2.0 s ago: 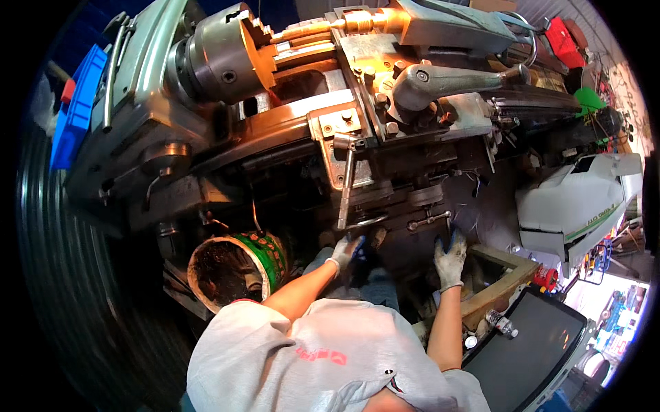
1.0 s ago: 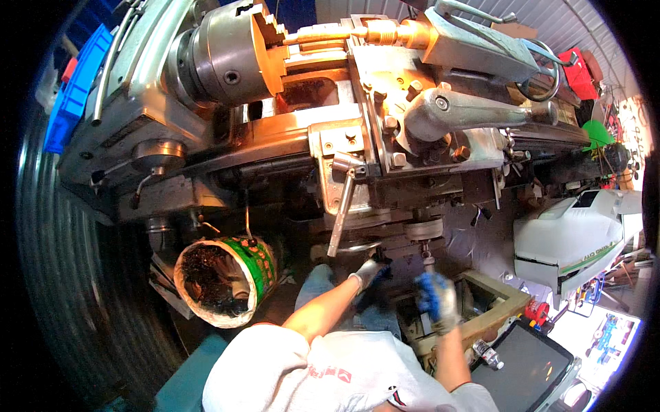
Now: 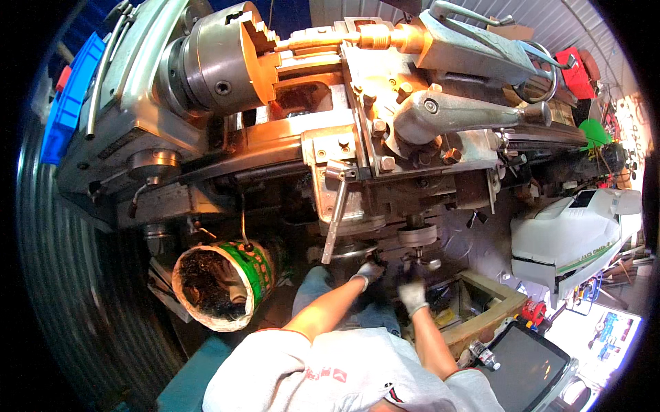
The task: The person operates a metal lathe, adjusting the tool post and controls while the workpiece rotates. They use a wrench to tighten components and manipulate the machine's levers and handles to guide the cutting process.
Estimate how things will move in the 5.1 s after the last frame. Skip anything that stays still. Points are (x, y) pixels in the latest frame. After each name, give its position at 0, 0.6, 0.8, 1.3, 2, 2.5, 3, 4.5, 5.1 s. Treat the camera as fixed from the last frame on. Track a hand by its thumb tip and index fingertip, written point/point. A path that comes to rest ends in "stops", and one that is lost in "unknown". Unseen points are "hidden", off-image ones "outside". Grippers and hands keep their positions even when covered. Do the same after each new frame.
left hand: (377, 268)/(378, 264) (367, 262)/(370, 254) (358, 251)/(365, 245) (353, 250)/(361, 247) (339, 255)/(345, 256) (321, 260)/(324, 264) (340, 254)/(345, 250) (319, 247)/(327, 248) (324, 252)/(330, 254)
right hand: (409, 280)/(408, 275) (420, 276)/(418, 274) (422, 275)/(419, 271) (401, 289)/(402, 289) (421, 282)/(419, 278) (413, 284)/(411, 276) (411, 277)/(412, 273) (423, 274)/(422, 272) (426, 276)/(423, 274)

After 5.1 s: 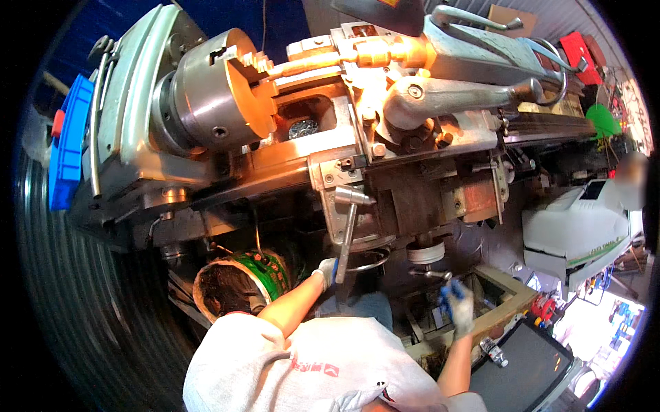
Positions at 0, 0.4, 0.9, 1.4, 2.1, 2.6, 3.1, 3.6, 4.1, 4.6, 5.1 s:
steel ball crank handle with dial: (430, 274) (428, 276) (423, 277) (420, 277) (424, 292) (426, 288) (423, 304) (426, 295) (427, 300) (422, 294) (422, 296)
left hand: (340, 258)/(346, 261) (341, 257)/(348, 262) (347, 277)/(351, 272) (346, 270)/(350, 269) (344, 258)/(351, 262) (337, 261)/(347, 267) (339, 262)/(349, 265) (344, 265)/(351, 266) (338, 260)/(350, 264) (335, 261)/(345, 270) (333, 270)/(341, 274)
right hand: (438, 287)/(435, 285) (439, 287)/(440, 278) (406, 299)/(409, 289) (414, 297)/(415, 287) (427, 282)/(427, 278) (438, 291)/(436, 290) (420, 284)/(420, 282) (398, 303)/(398, 303) (410, 282)/(413, 278) (436, 280)/(436, 273) (396, 291)/(397, 297)

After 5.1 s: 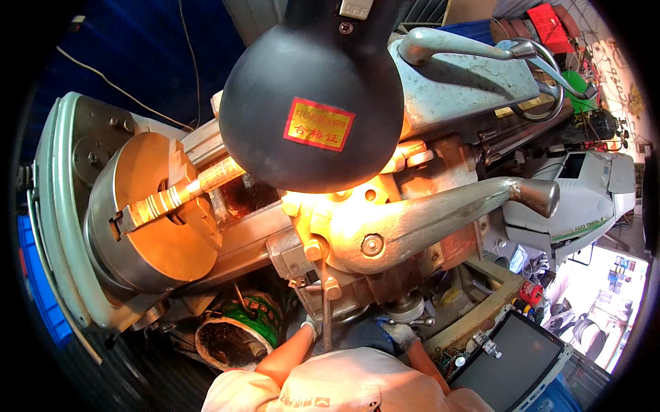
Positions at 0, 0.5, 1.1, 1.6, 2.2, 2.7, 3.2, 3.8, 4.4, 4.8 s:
steel ball crank handle with dial: (408, 322) (411, 323) (412, 322) (418, 321) (411, 315) (404, 316) (405, 312) (403, 312) (402, 308) (408, 312)
left hand: (319, 306)/(328, 308) (322, 306)/(328, 305) (328, 305)/(333, 305) (317, 303)/(319, 308) (282, 304)/(277, 297) (272, 313)/(269, 309) (273, 319)/(272, 316) (283, 313)/(282, 308) (333, 316)/(317, 300) (308, 321)/(290, 305)
right hand: (383, 324)/(385, 325) (383, 324)/(384, 322) (424, 318)/(429, 317) (415, 319)/(423, 320) (404, 310)/(408, 308) (392, 315)/(397, 310) (405, 302)/(408, 299) (401, 309)/(409, 301) (403, 303)/(408, 299) (390, 313)/(390, 314)

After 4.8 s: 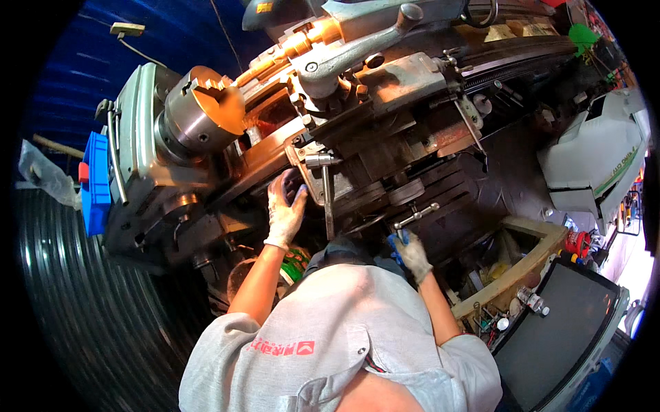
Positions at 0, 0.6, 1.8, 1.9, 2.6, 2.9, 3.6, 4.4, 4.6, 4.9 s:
T-handle socket wrench: (468, 124) (468, 124) (468, 124) (468, 124) (468, 124) (468, 124) (468, 124) (474, 119) (474, 122) (501, 119)
left hand: (305, 192)/(290, 173) (299, 196)/(288, 177) (290, 171)/(284, 158) (288, 170)/(283, 159) (284, 177)/(282, 166) (291, 178)/(288, 168) (286, 186)/(285, 176) (287, 191)/(286, 183) (288, 186)/(285, 178) (280, 175)/(276, 166)
right hand: (405, 230)/(408, 236) (418, 227)/(422, 228) (410, 237)/(415, 236) (404, 238)/(408, 237) (410, 237)/(414, 236) (443, 224)/(451, 224) (480, 130)/(486, 120) (471, 126)/(471, 122) (472, 130)/(470, 123) (501, 148)/(503, 137)

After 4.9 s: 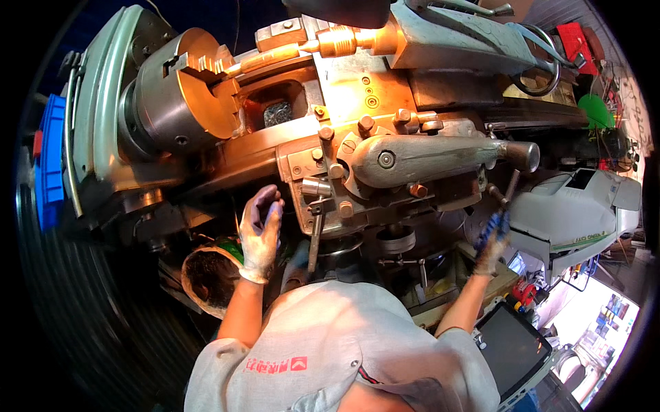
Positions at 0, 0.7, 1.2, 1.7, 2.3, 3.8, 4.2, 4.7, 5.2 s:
T-handle socket wrench: (508, 195) (461, 114) (398, 98) (397, 115) (412, 134) (399, 121) (401, 130) (417, 100) (419, 99)
left hand: (277, 206)/(272, 189) (453, 145)/(548, 97) (378, 93)/(397, 74) (373, 83)/(399, 61) (392, 120)/(394, 95) (397, 111)/(378, 94) (405, 118)/(386, 98) (391, 100)/(395, 68) (386, 106)/(377, 69)
right hand: (497, 221)/(503, 210) (481, 160)/(476, 124) (406, 142)/(415, 104) (406, 185)/(427, 133) (414, 166)/(438, 146) (419, 157)/(431, 153) (417, 162)/(429, 164) (445, 119)/(459, 114) (448, 126)/(442, 95)

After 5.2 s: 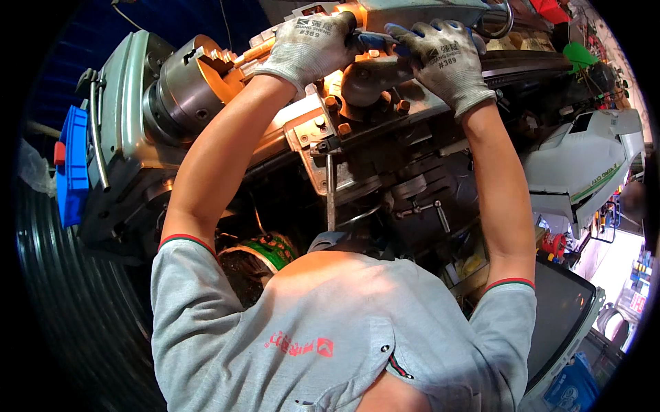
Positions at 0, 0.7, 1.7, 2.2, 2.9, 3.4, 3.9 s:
T-handle socket wrench: (382, 39) (379, 44) (363, 78) (403, 36) (358, 80) (383, 73) (381, 75)
left hand: (357, 48)/(344, 26) (349, 37)/(362, 22) (362, 49)/(375, 36) (357, 33)/(357, 24) (384, 41)/(402, 36) (388, 43)/(399, 34) (381, 57)/(392, 39)
right hand: (409, 51)/(395, 28) (403, 73)/(405, 48) (337, 110)/(348, 94) (445, 71)/(450, 48) (343, 105)/(332, 107) (385, 80)/(356, 96) (353, 93)/(349, 122)

